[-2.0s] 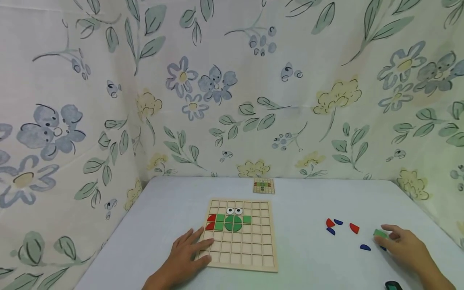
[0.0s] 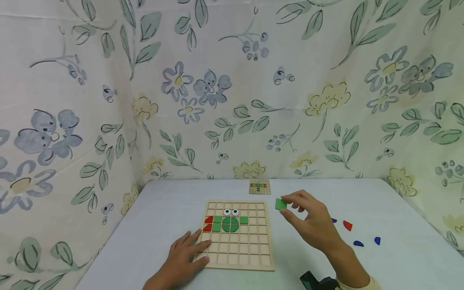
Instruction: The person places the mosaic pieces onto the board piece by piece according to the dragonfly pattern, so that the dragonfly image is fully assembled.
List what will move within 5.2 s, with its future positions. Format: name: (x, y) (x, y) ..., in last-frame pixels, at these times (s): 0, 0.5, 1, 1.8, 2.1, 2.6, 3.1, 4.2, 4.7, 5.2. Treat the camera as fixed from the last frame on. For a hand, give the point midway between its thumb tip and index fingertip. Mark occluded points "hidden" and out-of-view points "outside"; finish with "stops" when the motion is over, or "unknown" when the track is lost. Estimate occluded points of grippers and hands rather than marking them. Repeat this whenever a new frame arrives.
green square tile: (281, 204) (254, 209) (246, 217) (244, 227) stops
right hand: (281, 207) (253, 212) (245, 219) (242, 229) (242, 228) (258, 212) (300, 203) (327, 220) stops

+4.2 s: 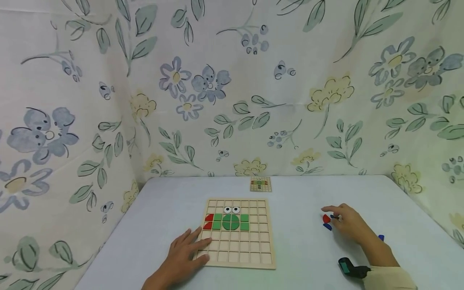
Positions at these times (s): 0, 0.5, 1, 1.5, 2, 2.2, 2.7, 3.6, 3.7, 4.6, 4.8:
red quarter-circle tile: (326, 219) (326, 219) (326, 218) (331, 200) (301, 198) (286, 198) (261, 203) (255, 215) stops
right hand: (329, 218) (328, 220) (327, 220) (328, 202) (297, 201) (281, 201) (257, 206) (249, 219) (250, 219) (257, 220) (260, 215)

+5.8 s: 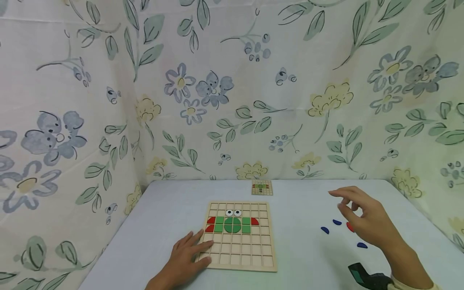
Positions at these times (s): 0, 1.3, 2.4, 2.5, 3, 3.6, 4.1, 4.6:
red quarter-circle tile: (350, 227) (351, 227) (350, 226) (350, 225) (349, 216) (315, 207) (276, 213) (259, 221)
right hand: (335, 201) (353, 224) (352, 227) (351, 227) (349, 219) (313, 210) (273, 215) (256, 221)

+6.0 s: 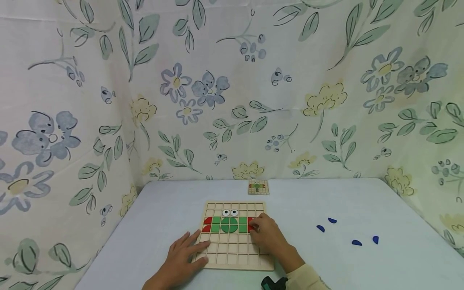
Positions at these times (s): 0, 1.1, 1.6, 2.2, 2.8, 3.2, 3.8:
blue semicircle tile: (320, 228) hidden hidden (322, 227) (313, 211) (279, 213) (235, 219)
right hand: (249, 230) (291, 215) (318, 224) (322, 228) (312, 215) (279, 216) (233, 222)

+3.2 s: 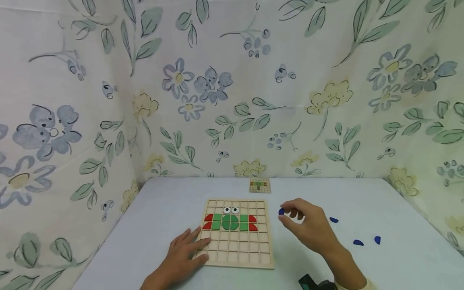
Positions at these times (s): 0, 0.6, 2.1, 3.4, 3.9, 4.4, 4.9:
blue semicircle tile: (281, 212) (236, 217) (227, 235) stops
blue semicircle tile: (334, 220) (334, 220) (334, 220) hidden (334, 219) (333, 219) (329, 201)
right hand: (281, 215) (235, 220) (235, 223) (329, 208) (333, 222) (333, 222) (327, 203)

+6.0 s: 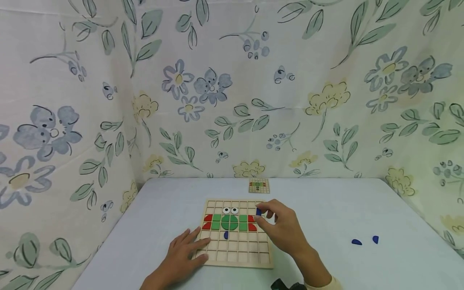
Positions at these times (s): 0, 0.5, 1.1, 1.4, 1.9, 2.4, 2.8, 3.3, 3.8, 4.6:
blue semicircle tile: (259, 212) (241, 224) (234, 233) stops
blue semicircle tile: (357, 242) (357, 242) (357, 242) (357, 242) (357, 242) (357, 242) (357, 242) (357, 242) (354, 242) (340, 227)
right hand: (255, 215) (236, 227) (230, 237) (230, 238) (251, 224) (296, 218) (330, 223) (351, 228) (351, 247) (338, 229)

